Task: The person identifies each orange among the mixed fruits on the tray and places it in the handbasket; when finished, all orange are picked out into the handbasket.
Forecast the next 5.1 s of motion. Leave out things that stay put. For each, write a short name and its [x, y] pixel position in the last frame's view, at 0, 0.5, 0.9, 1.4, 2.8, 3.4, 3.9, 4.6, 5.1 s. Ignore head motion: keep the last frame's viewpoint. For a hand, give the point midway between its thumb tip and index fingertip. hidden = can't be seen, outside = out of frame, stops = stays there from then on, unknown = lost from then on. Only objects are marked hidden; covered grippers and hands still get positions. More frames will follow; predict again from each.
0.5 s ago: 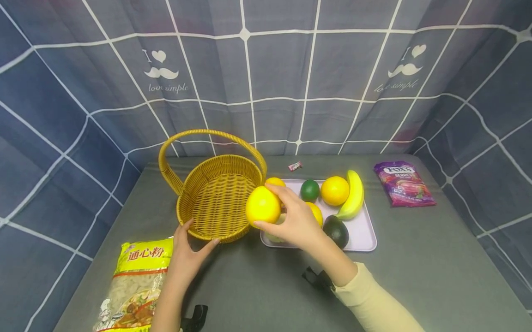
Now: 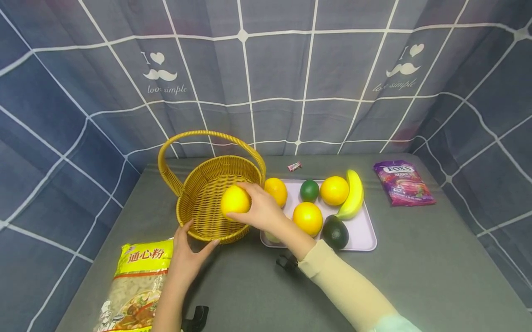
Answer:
orange: [236, 203] [228, 210] [229, 214] [229, 213] [224, 215] stops
orange: [308, 219] [308, 219] [308, 219] [308, 219] [308, 219] [306, 216] [306, 214] [282, 201] [248, 204]
right hand: [228, 200] [219, 207] [220, 213] [220, 213] [307, 203] [301, 215] [302, 213] [279, 199] [243, 200]

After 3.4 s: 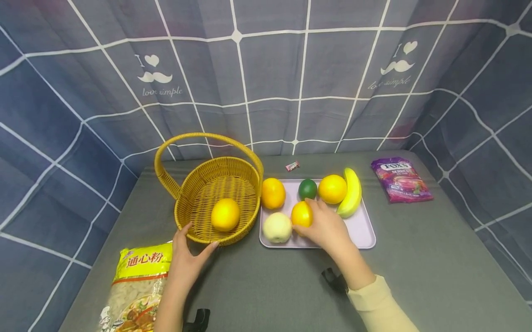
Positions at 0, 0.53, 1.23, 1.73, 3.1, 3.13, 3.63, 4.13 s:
orange: [304, 216] [304, 213] [280, 201] [246, 204] [240, 200] [240, 200] [234, 210] [236, 213]
right hand: [299, 214] [301, 213] [277, 198] [241, 201] [235, 199] [234, 199] [232, 200] [239, 199]

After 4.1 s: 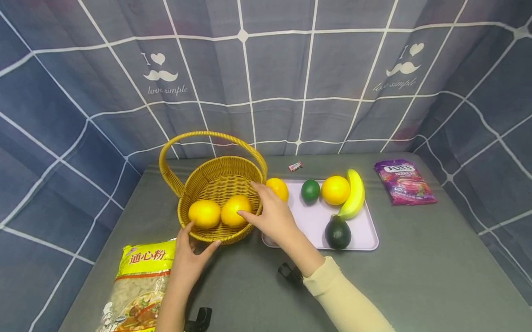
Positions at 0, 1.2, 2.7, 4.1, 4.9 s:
orange: [277, 191] [277, 191] [285, 185] [240, 189] [228, 182]
right hand: [243, 198] [278, 181] [283, 181] [238, 187] [224, 178]

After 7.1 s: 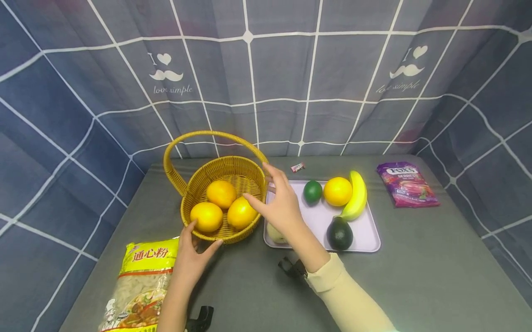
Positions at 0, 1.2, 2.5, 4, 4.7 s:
orange: [338, 192] [338, 192] [336, 190] [337, 179] [311, 176]
right hand: [251, 179] [352, 171] [336, 187] [341, 175] [313, 174]

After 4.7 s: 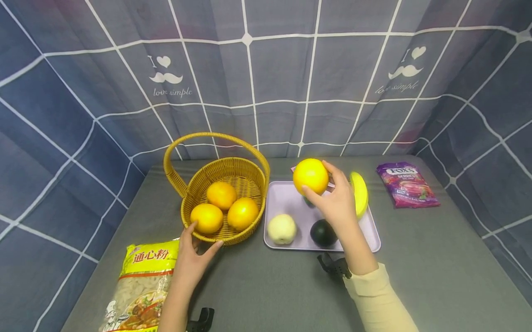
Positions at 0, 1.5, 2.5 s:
orange: [310, 177] [239, 190] [236, 181]
right hand: [312, 175] [237, 188] [234, 177]

